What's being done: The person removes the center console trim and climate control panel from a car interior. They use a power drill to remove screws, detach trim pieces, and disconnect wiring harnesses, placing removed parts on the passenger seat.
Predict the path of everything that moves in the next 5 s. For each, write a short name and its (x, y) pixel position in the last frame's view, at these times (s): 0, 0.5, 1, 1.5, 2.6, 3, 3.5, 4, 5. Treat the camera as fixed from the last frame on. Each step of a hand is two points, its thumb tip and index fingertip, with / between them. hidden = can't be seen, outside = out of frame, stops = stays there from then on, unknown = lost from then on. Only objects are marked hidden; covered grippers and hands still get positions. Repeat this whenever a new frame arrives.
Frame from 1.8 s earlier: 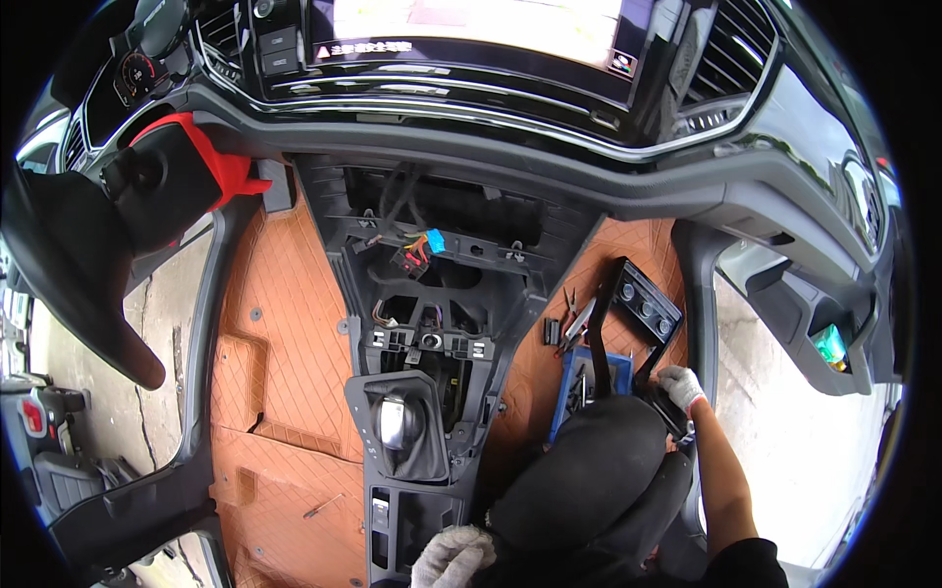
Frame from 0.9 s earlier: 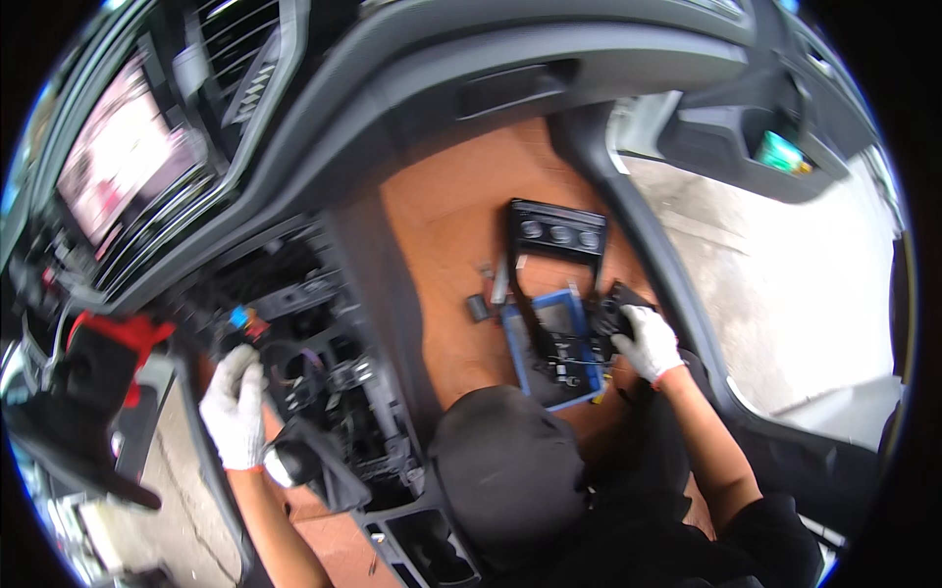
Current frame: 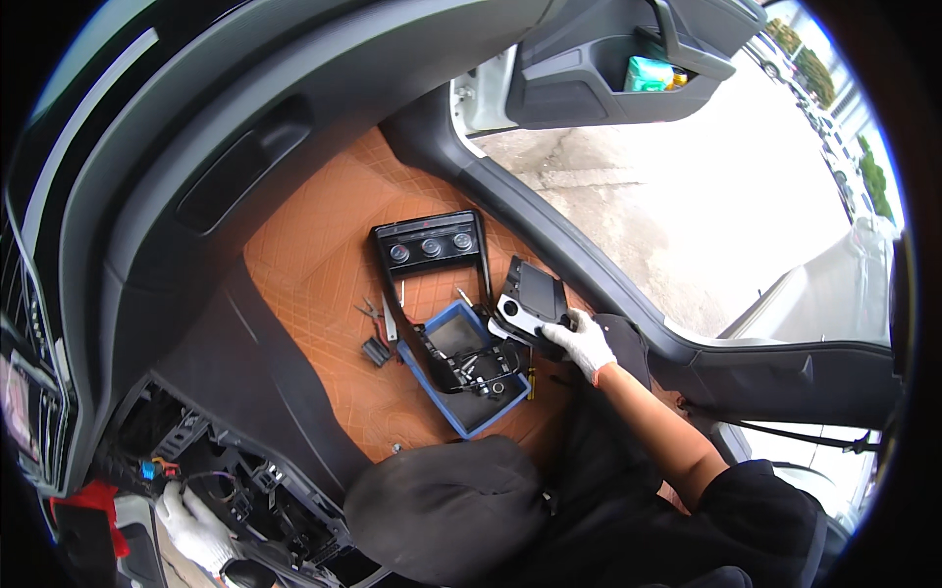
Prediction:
black console trim frame with climate control dials: (434, 272) (434, 272) (434, 272) (434, 272) (435, 276) (459, 311) (517, 311) (152, 405) (190, 534)
black storage tray with silver socket panel: (531, 303) (529, 306) (551, 307) (611, 349) (605, 338) stops
short black cable with purple wires: (210, 485) (199, 482) (186, 478) (214, 449) (233, 486) hidden hidden hidden hidden
left hand: (180, 493)/(171, 484) (145, 505)/(158, 485) (179, 495)/(183, 489) (203, 464)/(208, 466) (236, 503)/(229, 486) (216, 523)/(215, 511) (191, 561)/(191, 559) outside (215, 542)/(208, 532)
right hand: (544, 327)/(559, 316) (560, 303)/(544, 312) (580, 297)/(567, 309) (639, 347)/(639, 329) (498, 305)/(499, 313) (557, 393)/(552, 398) (585, 478)/(572, 446) (406, 574)/(391, 526) (301, 587)/(306, 553)

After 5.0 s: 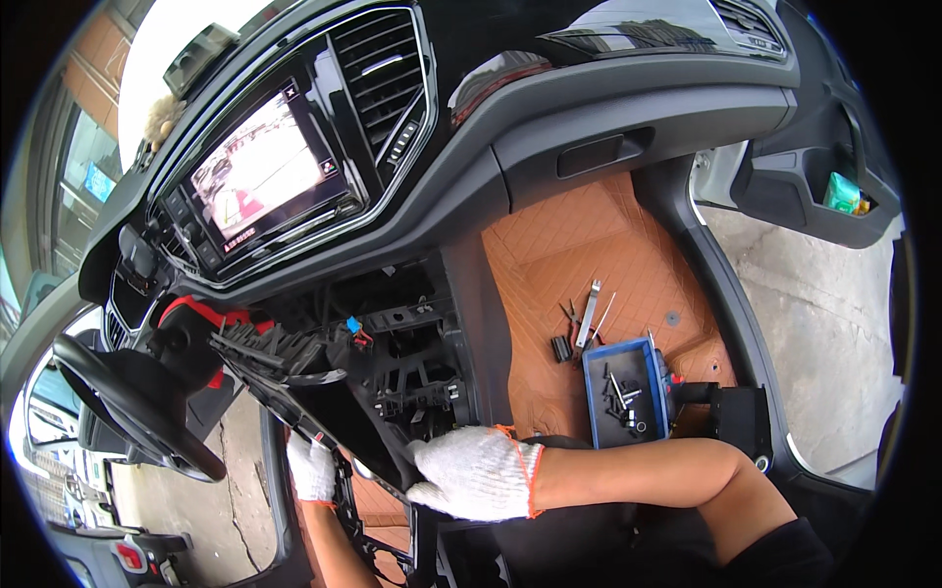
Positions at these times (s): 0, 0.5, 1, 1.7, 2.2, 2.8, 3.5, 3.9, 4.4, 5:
black console trim frame with climate control dials: (316, 404) (253, 452) (272, 477) (282, 459) (266, 465) (232, 468) (265, 459) (287, 444) (326, 419) (323, 404)
wiring harness with blue and red connectors: (356, 332) (356, 332) (347, 337) (339, 323) (291, 326) (283, 332) (330, 344) stops
left hand: (323, 426)/(319, 416) (338, 423)/(338, 428) (350, 421)/(351, 430) (350, 418)/(351, 427) (349, 418)/(350, 427) (324, 426)/(324, 422) (333, 425)/(338, 425) (336, 419)/(337, 416) (350, 414)/(345, 408) (355, 406)/(345, 397)
right hand: (411, 493)/(434, 469) (397, 439)/(386, 426) (357, 360)/(355, 334) (340, 336)/(342, 308) (294, 358)/(285, 363) (281, 358)/(277, 361) (375, 357)/(361, 326) (384, 316)/(381, 287) (368, 292)/(368, 281) (338, 299)/(358, 295)

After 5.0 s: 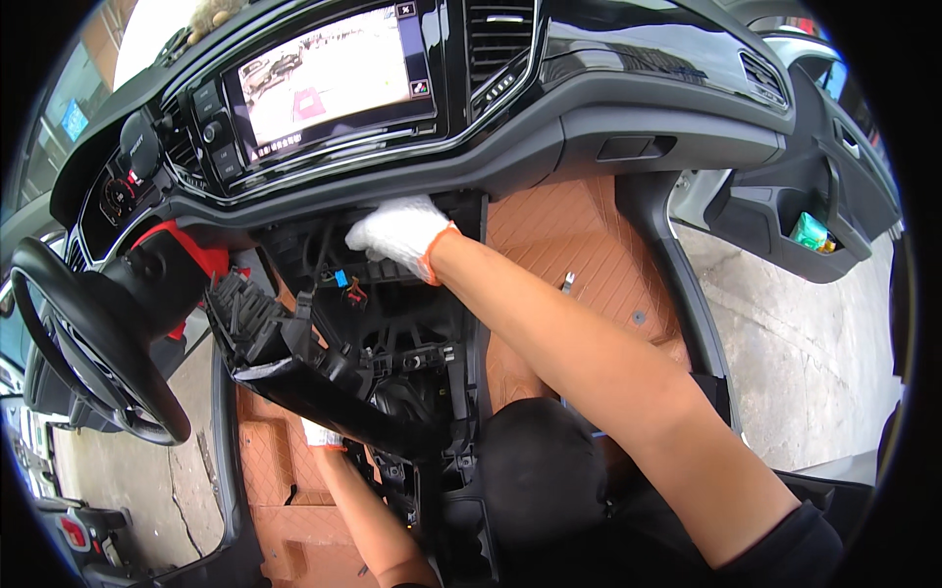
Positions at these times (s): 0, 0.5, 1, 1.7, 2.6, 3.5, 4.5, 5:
black console trim frame with climate control dials: (294, 365) (256, 382) (247, 384) (271, 379) (259, 390) (255, 403) (267, 388) (228, 406)
wiring harness with blue and red connectors: (347, 285) (346, 281) (345, 278) (348, 284) (340, 242) (342, 277) (339, 277) (294, 278)
right hand: (349, 242)/(367, 243) (263, 309)/(256, 313) (374, 243)/(405, 219) (362, 247)/(397, 216) (352, 196)/(358, 200) (364, 230)/(360, 232) (374, 262)/(369, 249) (325, 310)/(288, 260)

